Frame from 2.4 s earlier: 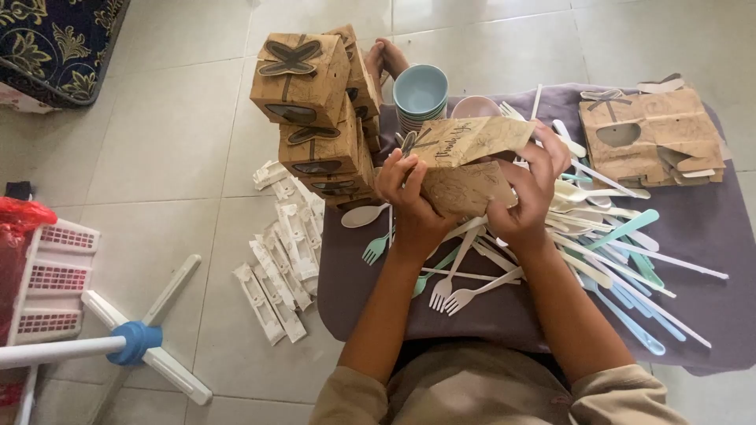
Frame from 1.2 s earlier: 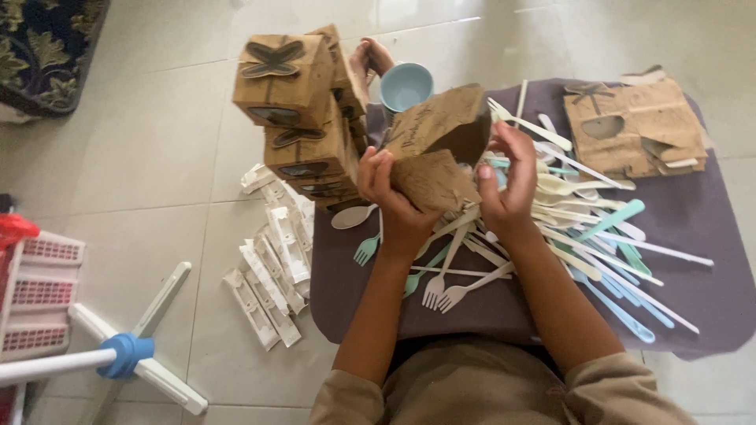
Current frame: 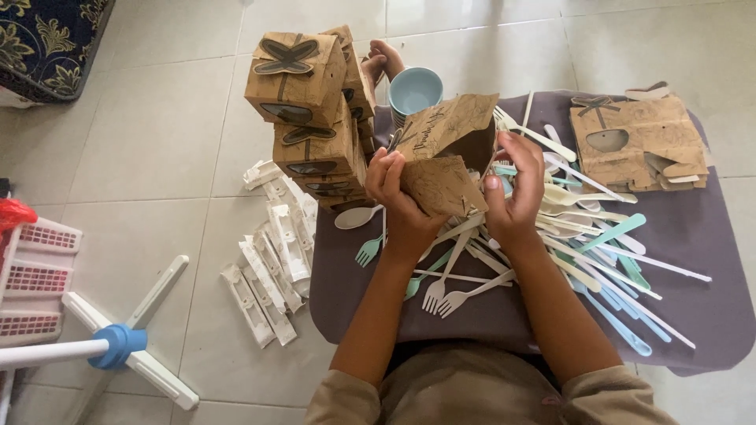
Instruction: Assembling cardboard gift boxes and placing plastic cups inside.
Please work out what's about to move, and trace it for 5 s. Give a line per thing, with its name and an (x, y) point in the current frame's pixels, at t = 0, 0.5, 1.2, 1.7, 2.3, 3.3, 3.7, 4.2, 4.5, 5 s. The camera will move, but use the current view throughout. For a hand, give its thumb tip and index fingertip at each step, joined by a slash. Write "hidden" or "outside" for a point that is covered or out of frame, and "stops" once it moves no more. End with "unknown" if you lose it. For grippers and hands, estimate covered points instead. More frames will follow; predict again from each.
brown cardboard gift box: (444, 153) (451, 161) (457, 155) (468, 155) (444, 147) (475, 151) (475, 145) (464, 144) (456, 140) (433, 141)
left hand: (466, 190)/(403, 157) (467, 190)/(404, 154) (461, 189)/(402, 150) (464, 227)/(414, 143) (471, 202)/(414, 151) (478, 194)/(459, 172) (472, 206)/(433, 177) (437, 185)/(416, 163) (423, 187)/(396, 155) (471, 195)/(378, 162)
right hand: (493, 175)/(502, 134) (495, 183)/(540, 139) (478, 191)/(465, 150) (460, 218)/(549, 134) (456, 198)/(508, 136) (482, 162)/(544, 154) (507, 170)/(494, 143) (522, 175)/(582, 143) (521, 168)/(529, 156) (500, 177)/(474, 169)

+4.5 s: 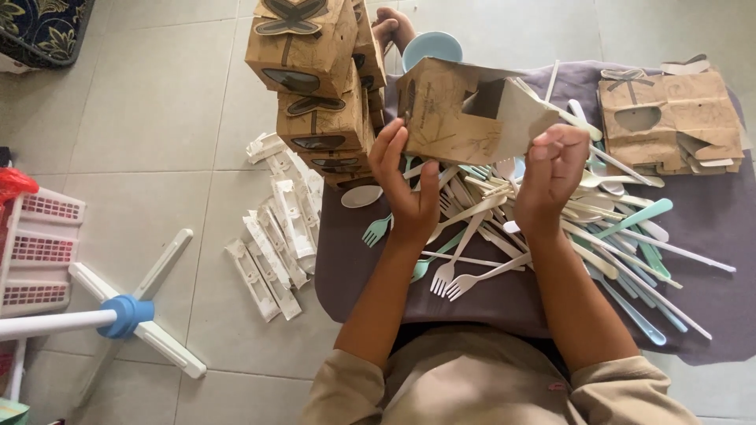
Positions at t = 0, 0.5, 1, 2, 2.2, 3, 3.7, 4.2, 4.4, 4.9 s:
brown cardboard gift box: (470, 113) (445, 115) (468, 120) (484, 141) (486, 141) (470, 127) (459, 126) (461, 130) (473, 129) (488, 128)
left hand: (433, 165)/(404, 129) (485, 175)/(385, 137) (499, 193)/(411, 134) (496, 180)/(473, 133) (495, 179)/(473, 131) (495, 173)/(449, 127) (475, 168)/(412, 116) (466, 163)/(418, 112) (485, 180)/(429, 113) (501, 178)/(476, 131)
right hand: (540, 145)/(549, 132) (517, 155)/(489, 146) (500, 148)/(516, 120) (529, 132)/(515, 144) (529, 134)/(514, 141) (509, 134)/(505, 133) (505, 143)/(513, 121) (499, 145)/(495, 135) (513, 137)/(514, 131) (510, 161)/(544, 126)

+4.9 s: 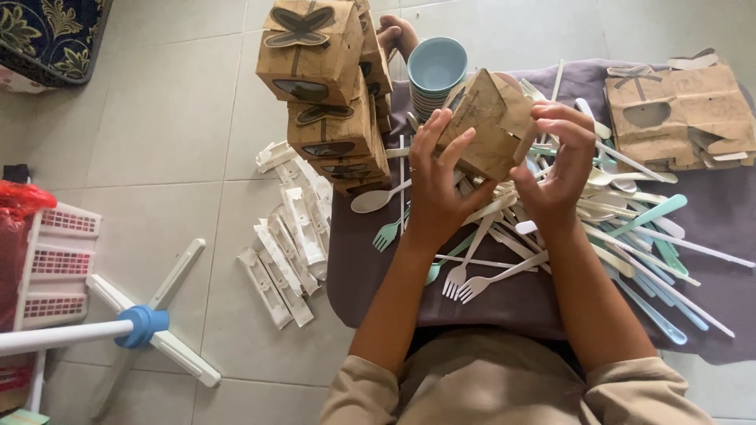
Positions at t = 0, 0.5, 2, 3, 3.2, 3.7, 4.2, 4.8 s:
brown cardboard gift box: (484, 125) (487, 124) (498, 78) (477, 99) (487, 111) (472, 139) (490, 133) (467, 139)
left hand: (502, 174)/(473, 129) (498, 173)/(474, 138) (457, 156)/(442, 122) (460, 154)/(430, 141) (466, 189)/(440, 165) (454, 184)/(429, 150) (459, 163)/(420, 125) (417, 142)/(431, 129)
right hand: (507, 157)/(540, 121) (501, 164)/(512, 130) (515, 131)/(550, 112) (511, 157)/(518, 116) (572, 166)/(534, 124) (508, 140)/(527, 115) (559, 115)/(582, 99) (526, 121)/(529, 112)

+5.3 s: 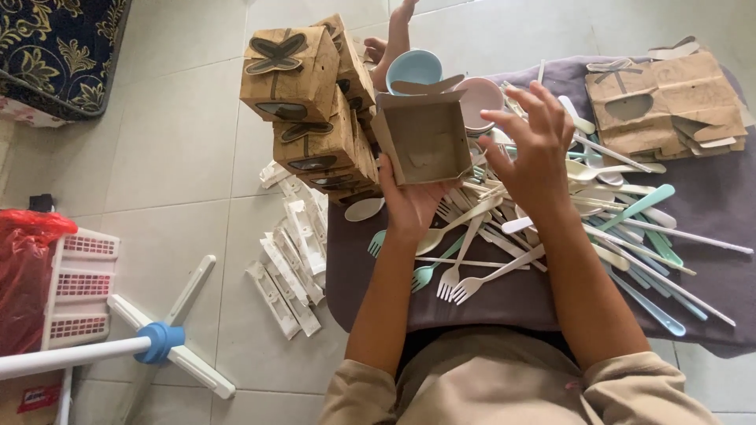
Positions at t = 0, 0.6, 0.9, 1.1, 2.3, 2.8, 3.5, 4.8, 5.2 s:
pink plastic cup: (480, 103) (480, 103) (480, 103) (474, 109) (471, 108) (461, 104) (420, 123) (417, 140) (429, 129)
right hand: (481, 134)/(484, 116) (487, 140)/(488, 122) (486, 144)/(485, 128) (485, 139)/(484, 130) (491, 127)/(490, 126) (508, 125)/(504, 123) (487, 134)/(474, 132) (464, 179)/(453, 134) (480, 149)/(478, 160)

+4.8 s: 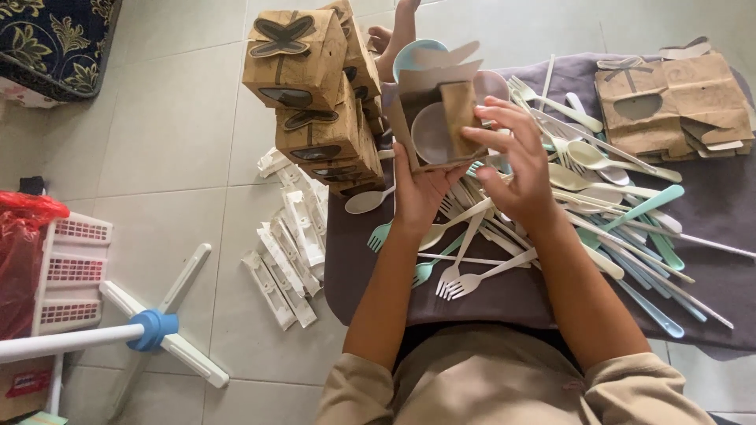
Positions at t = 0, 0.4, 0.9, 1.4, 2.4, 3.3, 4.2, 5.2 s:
brown cardboard gift box: (439, 122) (447, 128) (444, 118) (446, 127) (462, 123) (467, 136) (453, 139) (450, 142)
left hand: (395, 145)/(433, 123) (373, 151)/(429, 123) (416, 151)/(424, 116) (431, 156)/(421, 129) (449, 160)/(420, 113) (460, 170)/(431, 113) (441, 152)/(415, 117) (430, 151)/(416, 120)
right hand: (473, 174)/(463, 128) (491, 144)/(487, 155) (482, 167)/(464, 144) (483, 175)/(462, 140) (458, 168)/(525, 88) (485, 145)/(490, 131) (484, 154)/(528, 134) (463, 152)/(464, 143)

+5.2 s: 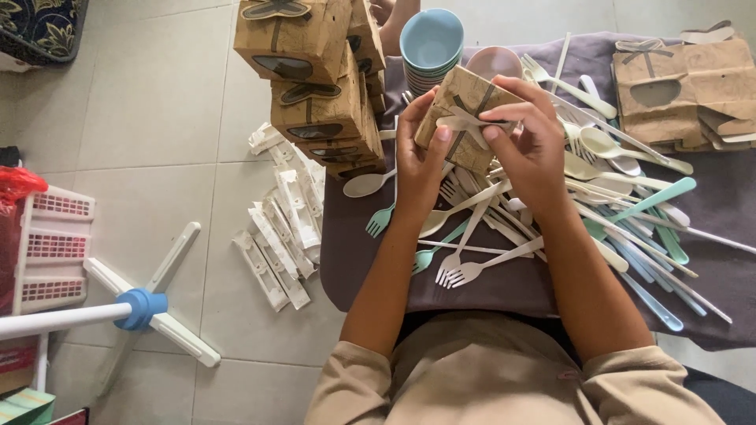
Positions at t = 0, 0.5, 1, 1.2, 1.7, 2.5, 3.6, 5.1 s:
brown cardboard gift box: (468, 120) (493, 112) (481, 118) (481, 118) stops
left hand: (445, 130)/(431, 95) (482, 146)/(465, 110) (474, 142)/(471, 122) (475, 139)/(471, 127) (476, 141)/(474, 133) (455, 131)/(455, 129) (468, 134)/(450, 128) (467, 136)/(460, 137)
right hand: (482, 132)/(484, 122) (499, 120)/(503, 110) (488, 129)/(489, 122) (489, 131)/(489, 124) (489, 130)/(487, 125) (486, 131)/(483, 124) (468, 142)/(508, 91) (490, 125)/(504, 132)

